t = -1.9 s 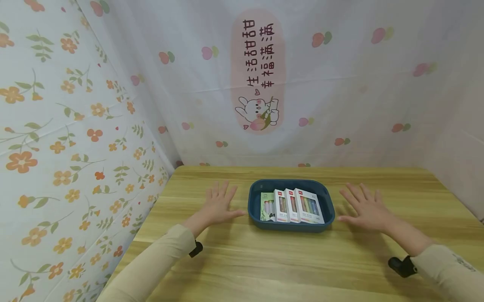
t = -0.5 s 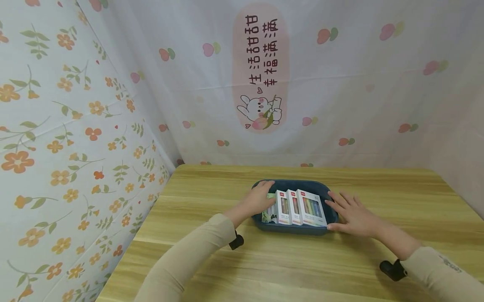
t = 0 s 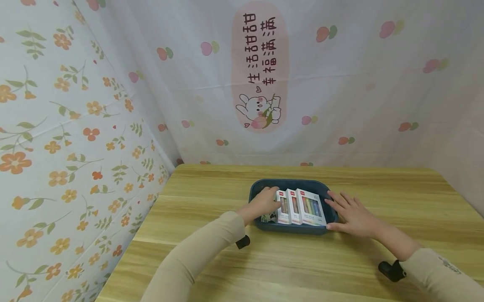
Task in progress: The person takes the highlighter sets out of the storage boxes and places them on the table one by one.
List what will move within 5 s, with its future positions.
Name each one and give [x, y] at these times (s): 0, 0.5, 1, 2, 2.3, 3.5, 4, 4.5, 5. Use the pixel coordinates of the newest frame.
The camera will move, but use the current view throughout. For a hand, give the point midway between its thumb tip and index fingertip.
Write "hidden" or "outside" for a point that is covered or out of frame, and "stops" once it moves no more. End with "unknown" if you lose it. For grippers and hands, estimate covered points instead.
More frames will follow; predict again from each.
white highlighter box: [284, 207] [284, 207] [284, 208] [284, 208] [284, 207] [282, 206] [279, 204] [275, 202] [271, 199]
left hand: [284, 195] [282, 198] [285, 200] [283, 205] [283, 206] [282, 203] [277, 202] [273, 198] [269, 193]

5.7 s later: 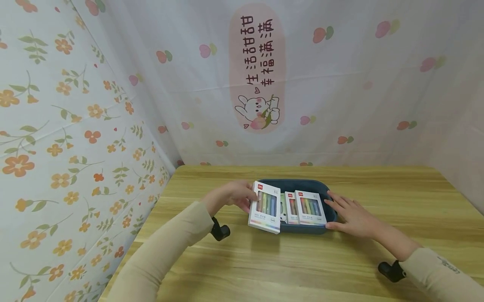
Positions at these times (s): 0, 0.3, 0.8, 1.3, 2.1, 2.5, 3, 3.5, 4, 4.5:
white highlighter box: [265, 206] [265, 216] [264, 234] [259, 253] [253, 264] stops
left hand: [262, 200] [261, 208] [259, 223] [255, 242] [249, 254] [246, 255] [244, 255] [247, 247] [257, 224] [272, 205]

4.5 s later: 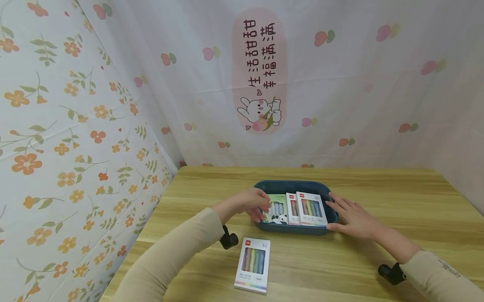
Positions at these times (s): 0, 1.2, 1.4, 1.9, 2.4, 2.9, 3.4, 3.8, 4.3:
left hand: [273, 206] [291, 194] [290, 191] [289, 192] [292, 195] [293, 200] [295, 204] [298, 208] [300, 208]

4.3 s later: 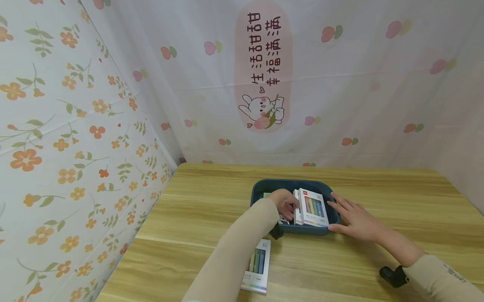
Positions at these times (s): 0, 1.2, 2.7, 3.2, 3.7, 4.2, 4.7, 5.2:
white highlighter box: [298, 208] [289, 205] [292, 202] [295, 203] [299, 215] [299, 234] [295, 250] [275, 257]
left hand: [301, 209] [286, 208] [287, 198] [288, 199] [289, 212] [290, 229] [286, 244] [266, 252]

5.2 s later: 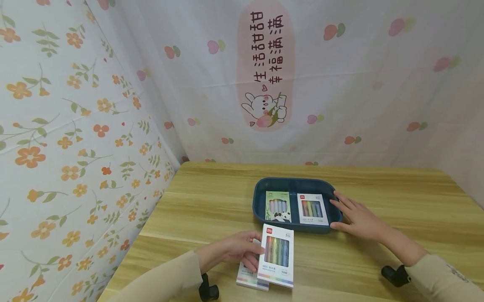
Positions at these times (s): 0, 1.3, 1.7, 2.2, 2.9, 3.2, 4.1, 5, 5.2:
white highlighter box: [250, 273] [250, 273] [250, 273] [267, 262] [274, 263] [276, 264] [279, 264] stops
white highlighter box: [277, 255] [224, 251] [228, 254] [236, 258] [242, 262] [244, 261] [247, 261] stops
left hand: [268, 250] [218, 247] [221, 250] [228, 253] [237, 246] [238, 245] [242, 244] [242, 228] [244, 216]

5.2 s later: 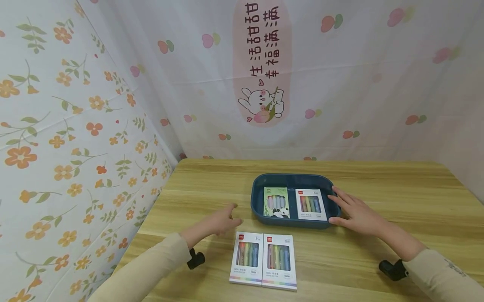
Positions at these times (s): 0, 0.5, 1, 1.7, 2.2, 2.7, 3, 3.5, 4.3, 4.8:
left hand: [242, 213] [252, 191] [256, 185] stops

